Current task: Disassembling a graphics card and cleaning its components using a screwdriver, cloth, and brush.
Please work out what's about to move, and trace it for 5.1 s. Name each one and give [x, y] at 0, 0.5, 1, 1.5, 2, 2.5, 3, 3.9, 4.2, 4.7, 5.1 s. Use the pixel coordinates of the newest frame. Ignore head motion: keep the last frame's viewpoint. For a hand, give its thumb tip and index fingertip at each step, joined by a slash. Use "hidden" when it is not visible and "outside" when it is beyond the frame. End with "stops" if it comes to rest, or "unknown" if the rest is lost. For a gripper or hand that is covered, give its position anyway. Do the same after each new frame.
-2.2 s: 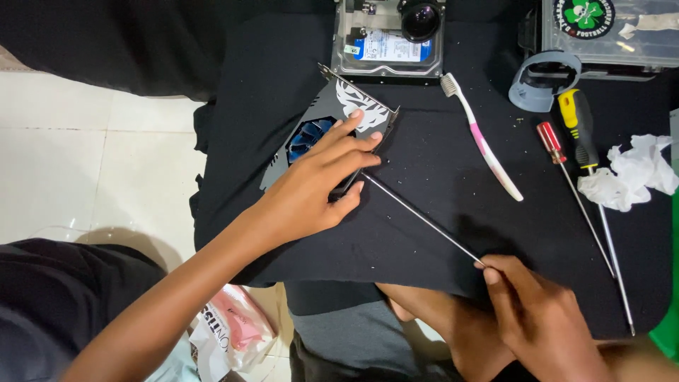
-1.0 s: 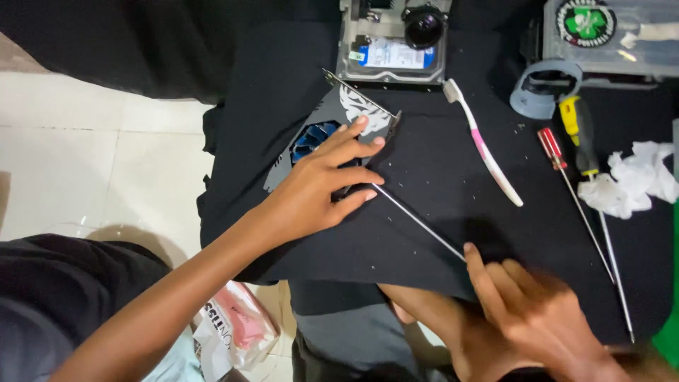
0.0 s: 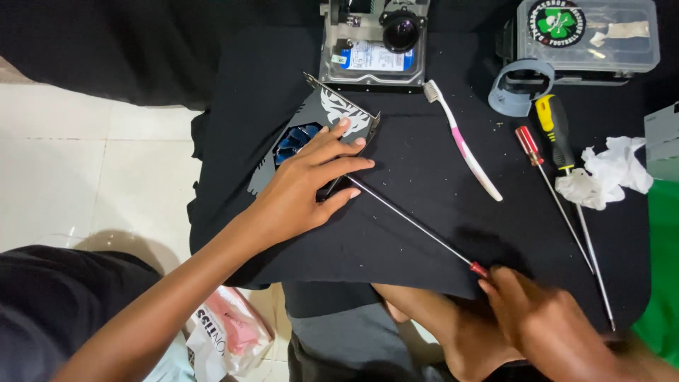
long thin screwdriver with red and clear handle: [446, 244] [445, 252] [441, 257] [438, 262] [424, 258] [424, 253] [422, 251] [421, 236] [445, 252] [442, 261] [444, 265]
left hand: [358, 191]/[373, 164] [344, 170]/[363, 137] [342, 126]/[299, 133] [341, 128]/[302, 131] [342, 130]/[305, 130] [339, 130]/[302, 128] [339, 129]/[302, 127] [355, 197]/[362, 193] stops
right hand: [485, 293]/[496, 290] [482, 288]/[475, 298] [467, 282]/[476, 291] [465, 293]/[475, 306] [451, 292]/[437, 272] [444, 275]/[412, 260] [443, 276]/[423, 265] [448, 250]/[430, 239] [481, 282]/[470, 245] [478, 303]/[485, 306] [485, 317]/[485, 308]

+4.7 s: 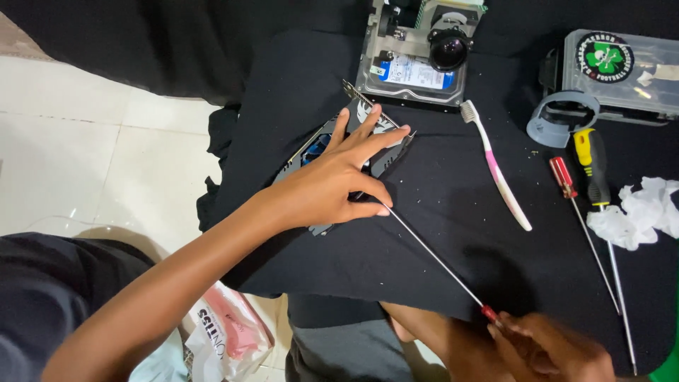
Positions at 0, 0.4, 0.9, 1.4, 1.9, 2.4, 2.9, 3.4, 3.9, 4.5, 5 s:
long thin screwdriver with red and clear handle: [460, 283] [459, 286] [465, 281] [466, 277] [461, 281] [467, 274] [461, 276] [463, 272] [471, 265] [469, 266] [470, 271]
left hand: [387, 213]/[390, 212] [388, 209]/[388, 211] [389, 207]/[386, 210] [387, 208]/[389, 207] [386, 209]/[389, 208] [388, 203]/[386, 207] [387, 206]/[392, 206] [387, 203]/[387, 206] [388, 200]/[389, 205] [386, 201]/[387, 203] [383, 198]/[387, 189]
right hand: [496, 331]/[503, 335] [500, 344]/[499, 335] [522, 333]/[494, 318] [498, 327]/[503, 305] [487, 298]/[489, 316] [515, 326]/[501, 312] [488, 317]/[501, 311] [492, 311]/[499, 313] [521, 312]/[501, 293] [506, 313]/[502, 293] [499, 313]/[509, 302]

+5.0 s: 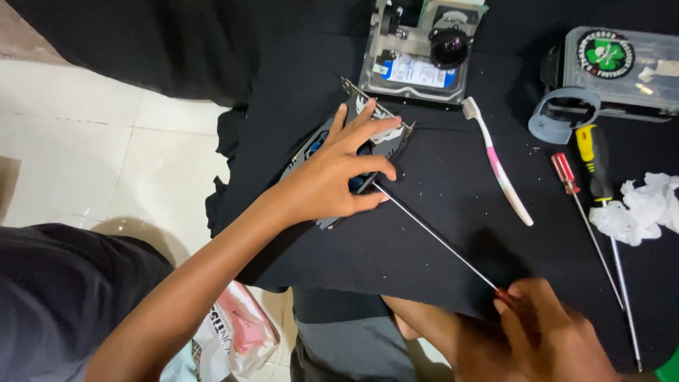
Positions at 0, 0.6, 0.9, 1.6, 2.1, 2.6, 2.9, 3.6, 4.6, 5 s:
gray fan shroud with white lion graphic: [342, 155] [343, 158] [342, 155] [348, 155] [350, 152] [342, 154] [344, 152] [330, 127] [254, 49] [338, 42]
long thin screwdriver with red and clear handle: [472, 268] [514, 286] [553, 285] [586, 249] [501, 179] [397, 91] [405, 93] [418, 95] [436, 107] [430, 97]
left hand: [386, 195]/[389, 186] [417, 190]/[415, 188] [417, 182]/[410, 176] [376, 189]/[345, 111] [374, 183]/[345, 120] [366, 184]/[333, 95] [373, 181]/[337, 108] [359, 177]/[312, 85] [194, 29]/[260, 11] outside
right hand: [501, 311]/[511, 300] [528, 320]/[532, 310] [562, 325]/[569, 310] [577, 290]/[576, 272] [510, 223]/[507, 215] [417, 139]/[409, 129] [416, 138]/[409, 130] [416, 139]/[411, 134] [484, 131]/[485, 133] [607, 91]/[600, 98]

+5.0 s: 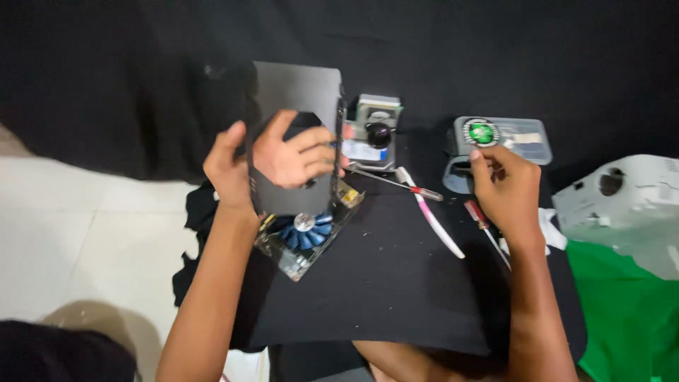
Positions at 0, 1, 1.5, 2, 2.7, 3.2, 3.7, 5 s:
gray fan shroud with white lion graphic: [296, 141] [373, 208] [378, 230] [383, 223] [388, 228] [375, 210] [377, 216] [382, 243]
crumpled white tissue: [550, 230] [525, 215] [393, 167] [412, 169] [414, 224] [378, 282] [361, 266] [400, 192]
left hand: [245, 113]/[292, 105] [333, 174]/[378, 180] [357, 182]/[412, 204] [359, 178]/[415, 211] [373, 195]/[412, 228] [338, 182]/[391, 190] [343, 195]/[390, 207] [362, 205]/[407, 214]
right hand: [474, 159]/[472, 163] [532, 241]/[539, 222] [388, 192]/[376, 179] [420, 190]/[412, 178] [434, 237]/[421, 232] [393, 298]/[378, 280] [367, 279]/[362, 268] [404, 214]/[393, 207]

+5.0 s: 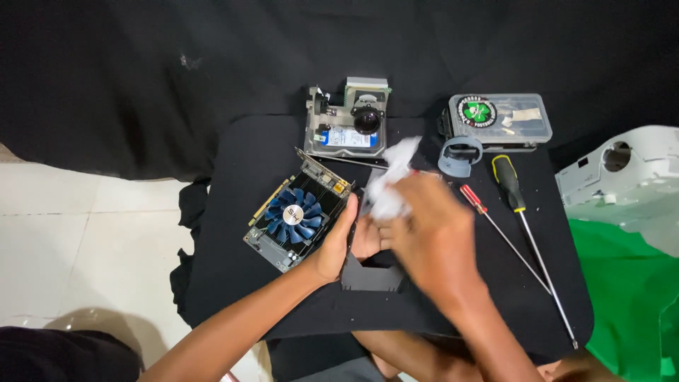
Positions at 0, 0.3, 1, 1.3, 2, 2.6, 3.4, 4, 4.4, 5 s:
gray fan shroud with white lion graphic: [377, 233] [374, 238] [385, 249] [393, 233] [383, 245] [372, 221] [375, 240] [377, 226] [373, 226] [407, 183]
crumpled white tissue: [390, 180] [385, 189] [432, 267] [470, 227] [394, 174] [385, 259] [384, 180] [481, 245] stops
left hand: [353, 194]/[401, 201] [357, 191]/[410, 200] [383, 210]/[384, 213] [367, 192]/[392, 199] [352, 194]/[382, 228] [325, 182]/[359, 218] [361, 191]/[364, 231] [350, 180]/[347, 213] [348, 185]/[386, 226] [361, 199]/[381, 190]
right hand: [397, 203]/[384, 196] [385, 202]/[380, 192] [447, 263]/[438, 247] [474, 236]/[484, 208] [400, 199]/[392, 189] [388, 280]/[380, 276] [385, 199]/[379, 200] [451, 271]/[492, 249] [468, 265]/[472, 241] [405, 216]/[380, 203]

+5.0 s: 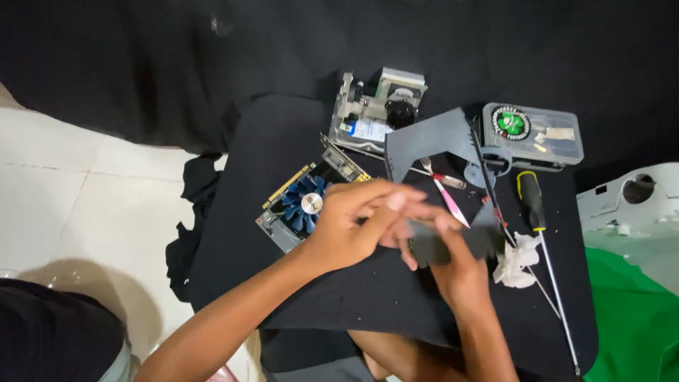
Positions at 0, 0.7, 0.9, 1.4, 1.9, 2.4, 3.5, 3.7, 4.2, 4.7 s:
gray fan shroud with white lion graphic: [442, 189] [379, 191] [365, 179] [366, 198] [378, 206] [388, 221] [359, 196] [370, 202] [372, 190] [370, 193]
pink and white toothbrush: [447, 196] [447, 196] [447, 196] [470, 206] [537, 229] [438, 248] [421, 267] [431, 274] [424, 300] [374, 302]
left hand: [403, 199]/[423, 193] [331, 161]/[394, 158] [293, 154]/[382, 153] [312, 162]/[390, 197] [340, 168]/[419, 208] [352, 190]/[415, 228] [310, 191]/[394, 199] [321, 191]/[397, 191] [322, 151]/[388, 172] [303, 150]/[386, 168]
right hand: [437, 223]/[409, 206] [427, 211]/[390, 237] [483, 197]/[456, 203] [472, 214]/[471, 214] [524, 237]/[523, 228] [435, 253]/[433, 237] [426, 281]/[424, 268] [432, 283]/[431, 271] [423, 306]/[422, 292] [368, 311]/[355, 299]

